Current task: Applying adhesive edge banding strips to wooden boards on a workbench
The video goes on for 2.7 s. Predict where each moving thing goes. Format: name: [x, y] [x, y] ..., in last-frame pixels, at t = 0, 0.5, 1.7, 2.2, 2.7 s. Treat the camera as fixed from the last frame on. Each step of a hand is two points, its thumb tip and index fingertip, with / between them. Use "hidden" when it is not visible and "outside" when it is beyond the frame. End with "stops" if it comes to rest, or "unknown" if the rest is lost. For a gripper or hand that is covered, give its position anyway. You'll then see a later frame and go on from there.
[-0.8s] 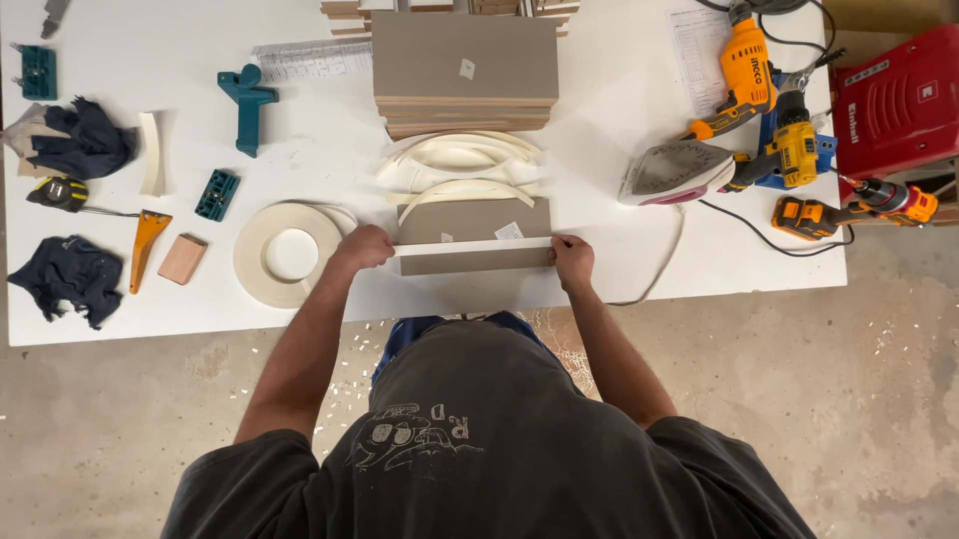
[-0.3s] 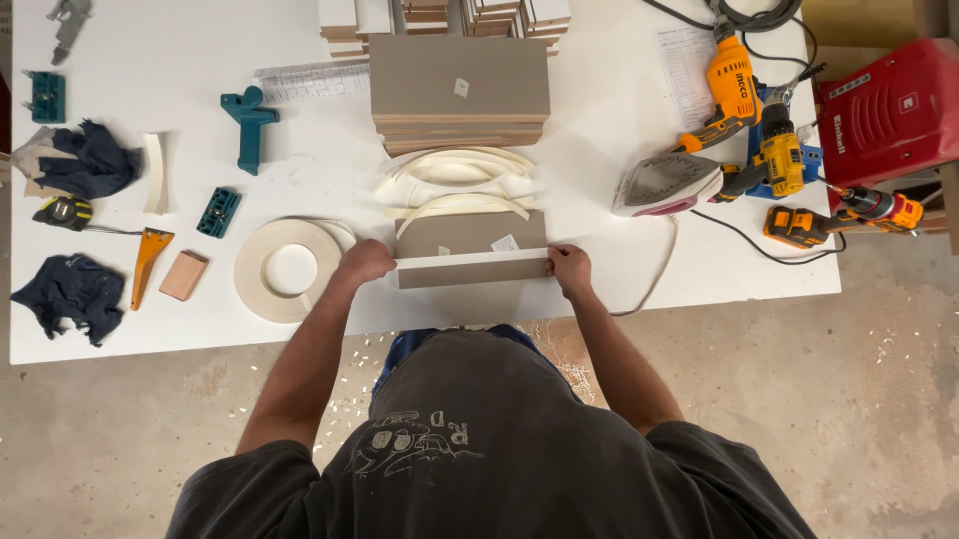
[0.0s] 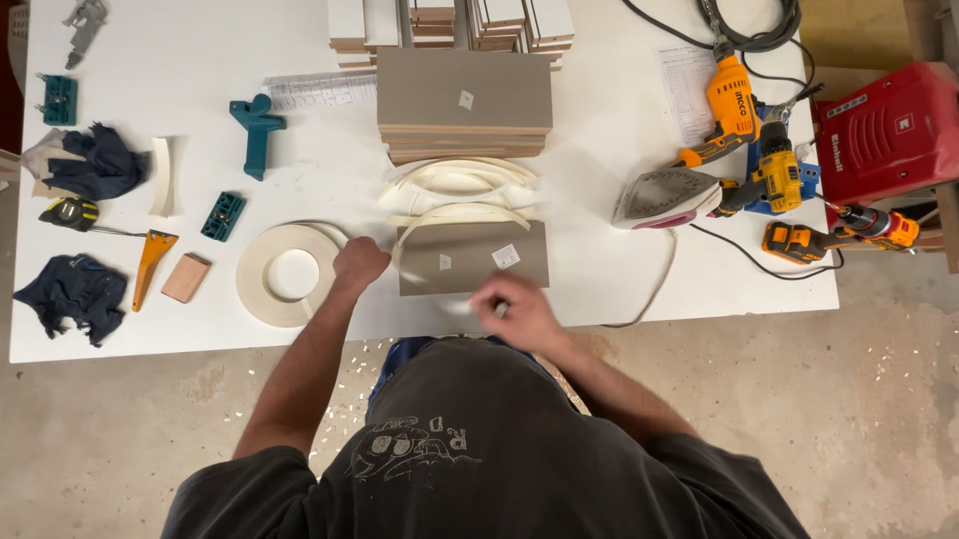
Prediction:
white edge banding strip: hidden [338, 237] [407, 256] [480, 273] [478, 269]
left hand: [379, 258]/[373, 260] [338, 238]/[330, 230] [365, 261]/[366, 248] [410, 281]/[405, 282] [397, 272]/[391, 283]
right hand: [482, 303]/[476, 298] [532, 180]/[543, 173] [462, 263]/[460, 252] [551, 266]/[552, 263] [555, 265]/[551, 261]

